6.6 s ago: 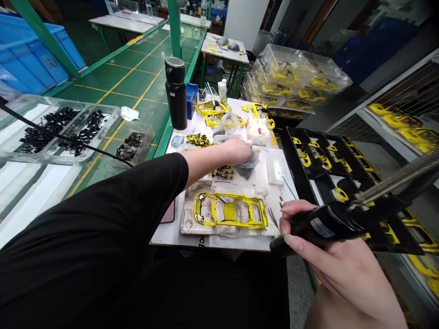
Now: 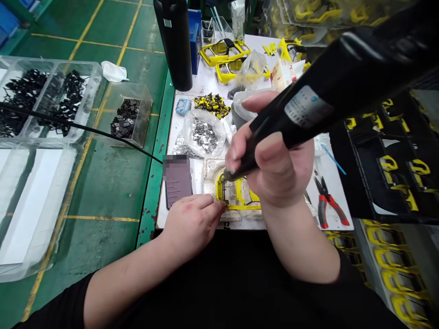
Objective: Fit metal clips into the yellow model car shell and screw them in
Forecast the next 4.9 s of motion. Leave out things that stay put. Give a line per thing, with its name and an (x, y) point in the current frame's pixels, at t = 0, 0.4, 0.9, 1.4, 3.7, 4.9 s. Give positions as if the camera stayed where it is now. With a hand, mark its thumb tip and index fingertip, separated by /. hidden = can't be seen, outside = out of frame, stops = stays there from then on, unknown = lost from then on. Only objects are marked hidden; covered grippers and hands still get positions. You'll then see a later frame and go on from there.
black electric screwdriver: (295, 111) (281, 118) (271, 118) (259, 125) outside hidden
left hand: (221, 208)/(224, 206) (221, 208)/(224, 205) (222, 208)/(224, 207) (221, 208)/(223, 208) (224, 211)/(219, 206) (269, 261)/(264, 256)
right hand: (254, 139)/(249, 106) (253, 147)/(238, 110) (240, 142)/(230, 114) (207, 167)/(223, 149) outside/(364, 231) unknown

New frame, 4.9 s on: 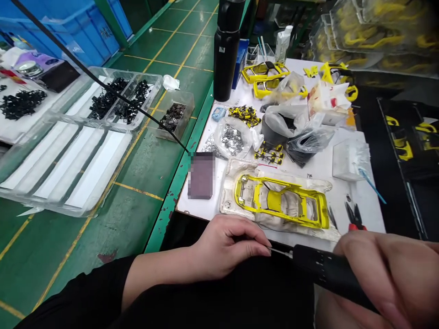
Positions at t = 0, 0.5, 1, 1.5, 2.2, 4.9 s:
black electric screwdriver: hidden hidden hidden (277, 161) (263, 159) hidden
left hand: (277, 256)/(273, 252) (274, 253)/(270, 253) (238, 212)/(234, 204) (241, 212)/(240, 204) (241, 212)/(238, 207) (243, 209)/(241, 200)

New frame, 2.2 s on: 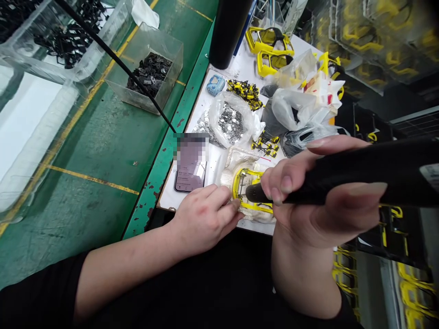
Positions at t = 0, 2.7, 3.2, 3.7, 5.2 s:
black electric screwdriver: (350, 175) hidden hidden hidden (356, 166)
left hand: (242, 212)/(236, 205) (234, 202)/(231, 192) (233, 202)/(230, 192) (234, 203)/(232, 194) (239, 211)/(239, 199)

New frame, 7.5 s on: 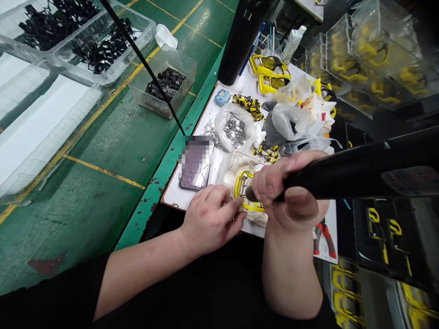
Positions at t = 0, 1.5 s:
black electric screwdriver: (343, 175) (435, 65)

